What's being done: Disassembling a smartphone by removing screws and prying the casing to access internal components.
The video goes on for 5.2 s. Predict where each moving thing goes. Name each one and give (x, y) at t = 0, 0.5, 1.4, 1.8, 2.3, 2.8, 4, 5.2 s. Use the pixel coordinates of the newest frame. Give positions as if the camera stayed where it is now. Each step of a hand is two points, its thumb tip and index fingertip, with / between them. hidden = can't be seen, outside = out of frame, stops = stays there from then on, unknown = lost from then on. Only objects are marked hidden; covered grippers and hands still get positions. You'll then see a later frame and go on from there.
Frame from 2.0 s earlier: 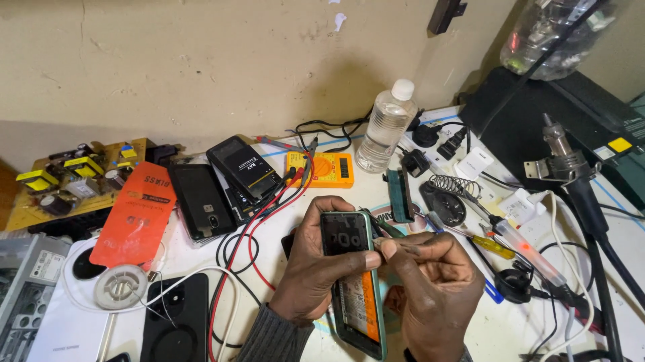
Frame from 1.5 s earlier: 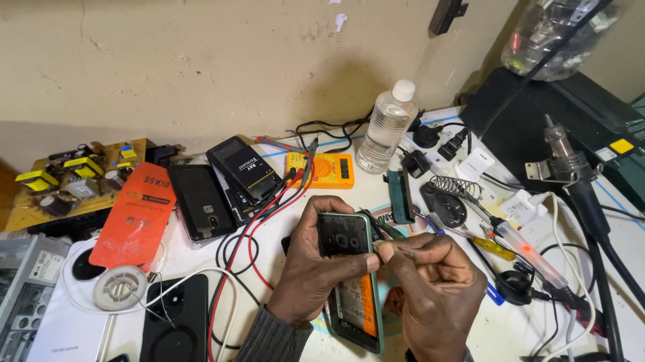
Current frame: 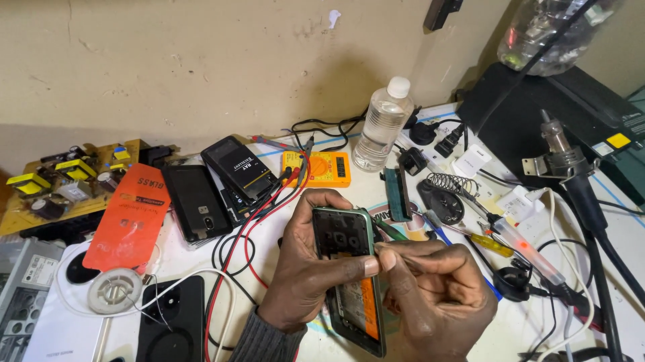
smartphone body with orange-labelled battery: (350, 286) (344, 282) (346, 269) (334, 275) (323, 283) (297, 279) (324, 252) (336, 275)
mint green phone frame: (348, 278) (341, 270) (343, 261) (332, 267) (321, 275) (294, 273) (324, 252) (337, 272)
small SIM tray: hidden hidden hidden hidden (356, 235) (350, 234) (431, 246) hidden
left hand: (375, 263)/(346, 212) (377, 259)/(346, 214) (381, 242)/(349, 200) (371, 250)/(344, 207) (348, 256)/(335, 215) (324, 246)/(305, 209) (332, 224)/(308, 175) (331, 250)/(316, 177)
right hand: (389, 251)/(408, 275) (384, 252)/(400, 277) (387, 242)/(399, 258) (383, 240)/(397, 227) (357, 234)/(369, 217) (362, 236)/(358, 229) (351, 249)/(343, 250) (363, 249)/(390, 257)

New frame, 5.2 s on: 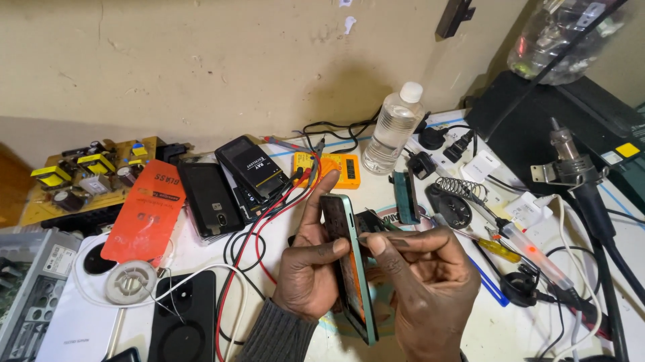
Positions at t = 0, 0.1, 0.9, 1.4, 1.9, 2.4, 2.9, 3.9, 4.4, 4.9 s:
smartphone body with orange-labelled battery: (350, 269) (350, 269) (352, 271) (349, 271) (349, 270) (347, 272) (345, 268) (354, 277) (367, 278) (346, 262)
mint green phone frame: (351, 266) (350, 266) (354, 268) (350, 268) (350, 266) (348, 270) (345, 264) (355, 272) (360, 281) (319, 275)
left hand: (346, 244)/(330, 175) (347, 245)/(332, 174) (352, 248)/(336, 177) (343, 248)/(330, 176) (346, 251)/(332, 173) (336, 247)/(332, 175) (338, 243)/(326, 173) (356, 254)/(348, 185) (373, 259)/(367, 214) (352, 236)/(336, 196)
right hand: (378, 244)/(403, 252) (380, 244)/(403, 252) (382, 244)/(408, 254) (375, 250)/(396, 264) (375, 250)/(408, 264) (364, 258)/(390, 269) (364, 263)/(392, 277) (381, 249)/(401, 253) (372, 253)/(391, 264) (404, 232)/(417, 240)

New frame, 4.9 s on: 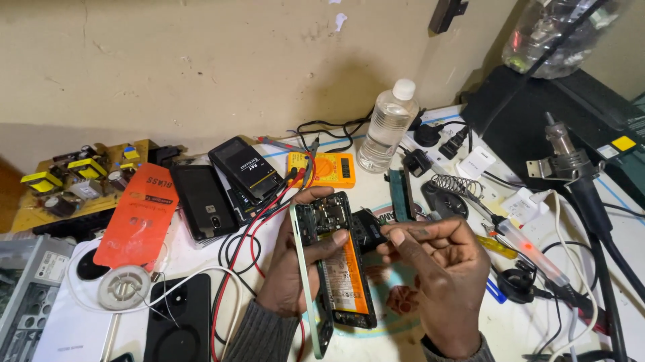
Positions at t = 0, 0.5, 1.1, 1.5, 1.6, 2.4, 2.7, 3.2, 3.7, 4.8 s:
smartphone body with orange-labelled battery: (341, 261) (336, 237) (384, 223) (383, 232) (383, 230) (348, 213) (357, 227) (380, 252) (381, 249) (365, 243)
mint green phone frame: (310, 277) (293, 270) (290, 252) (322, 251) (320, 244) (312, 237) stops
left hand: (346, 236)/(329, 195) (324, 245)/(311, 172) (283, 218)/(293, 175) (310, 234)/(292, 175) (308, 232)/(293, 177) (321, 195)/(360, 188) (325, 202)/(384, 207) (378, 224)/(410, 220) (371, 220)/(408, 249) (385, 242)/(392, 223)
right hand: (398, 231)/(411, 238) (359, 243)/(358, 248) (414, 228)/(408, 230) (425, 231)/(413, 227) (424, 231)/(415, 227) (394, 238)/(390, 226) (413, 226)/(420, 219) (410, 233)/(437, 239) (409, 238)/(429, 235) (397, 230)/(403, 220)

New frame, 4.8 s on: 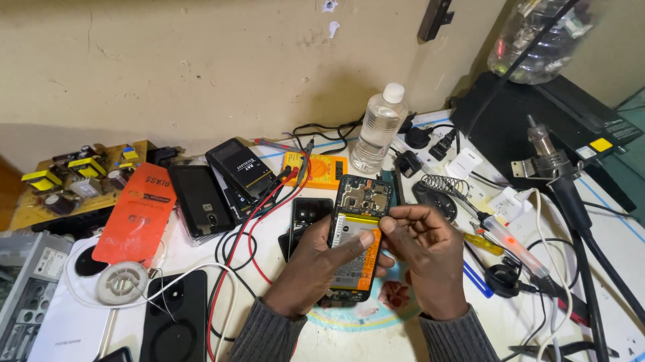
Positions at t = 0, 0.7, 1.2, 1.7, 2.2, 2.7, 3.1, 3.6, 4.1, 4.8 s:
smartphone body with orange-labelled battery: (356, 238) (318, 233) (313, 232) (309, 226) (315, 207) (319, 214) (374, 255) (425, 278) (432, 288) (384, 304)
mint green phone frame: (307, 226) (307, 226) (307, 226) (307, 226) (307, 226) (307, 226) (307, 226) (320, 228) (346, 230) (334, 210)
flat black phone panel: (285, 244) (285, 244) (285, 244) (285, 244) (285, 244) (285, 244) (285, 244) (352, 233) hidden hidden
left hand: (374, 236)/(381, 219) (318, 197)/(332, 182) (324, 199)/(336, 180) (325, 197)/(339, 175) (343, 196)/(367, 177) (332, 191)/(348, 171) (353, 215)/(368, 212) (337, 263)/(300, 195) (333, 265)/(337, 194) (346, 254)/(340, 231)
right hand: (386, 226)/(391, 217) (359, 244)/(352, 242) (349, 258)/(341, 250) (353, 274)/(343, 236) (366, 280)/(348, 255) (360, 268)/(345, 242) (375, 268)/(388, 225) (408, 287)/(440, 250) (430, 291)/(431, 253) (369, 311)/(390, 261)

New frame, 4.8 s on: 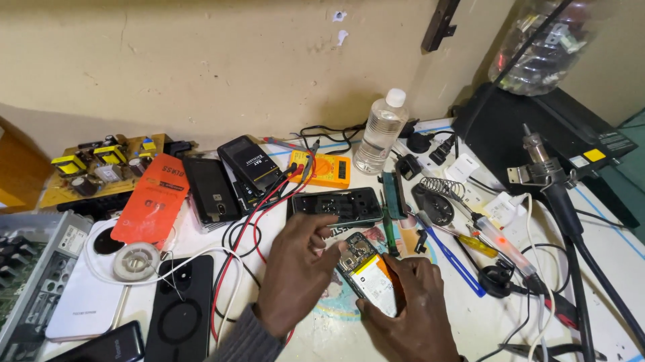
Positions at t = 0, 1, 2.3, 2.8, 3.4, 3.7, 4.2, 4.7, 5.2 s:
smartphone body with orange-labelled battery: (371, 277) (353, 268) (369, 279) stops
white charging cable: (210, 250) (217, 252) (137, 268) (367, 293) (417, 261) (419, 255) (389, 234) (401, 257) (417, 220)
left hand: (342, 242)/(337, 222) (199, 257)/(224, 246) (179, 194)/(234, 149) (414, 254)/(411, 201) (406, 267)/(425, 268) (410, 261)/(426, 255) (384, 245)/(401, 238) (357, 281)/(401, 292) (405, 238)/(407, 211)
right hand: (362, 299)/(384, 255) (358, 287)/(369, 261) unknown

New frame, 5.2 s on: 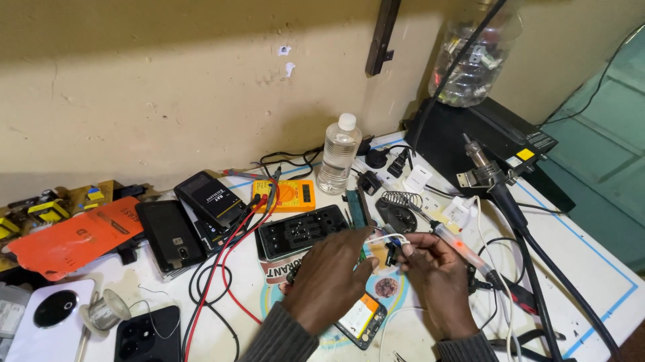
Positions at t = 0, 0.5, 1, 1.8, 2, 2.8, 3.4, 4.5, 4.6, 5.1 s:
smartphone body with orange-labelled battery: (353, 312) (353, 312) (353, 312) (353, 312) (353, 312) (353, 312) (353, 312) (341, 300) (338, 301) (307, 268)
white charging cable: (383, 238) (361, 225) (355, 219) (371, 197) (370, 201) (358, 218) (364, 247) (385, 248) stops
soldering iron with glowing handle: (460, 244) (460, 244) (492, 272) (506, 287) stops
soldering iron stand with coil: (397, 212) (397, 212) (422, 226) (426, 237) stops
left hand: (374, 260)/(373, 232) (347, 229)/(359, 225) (343, 224)/(352, 215) (364, 219)/(372, 207) (358, 217)/(364, 206) (356, 226)/(365, 209) (319, 295)/(359, 267) (325, 287)/(294, 277) (321, 285)/(291, 278) (298, 262)/(279, 241)
right hand: (406, 251)/(406, 240) (416, 249)/(404, 241) (430, 262)/(424, 246) (425, 189)/(422, 186) (441, 162)/(438, 161) (437, 185)/(429, 166) (465, 339)/(460, 332) (366, 344)/(370, 293) (364, 343)/(369, 294) (354, 332)/(336, 284)

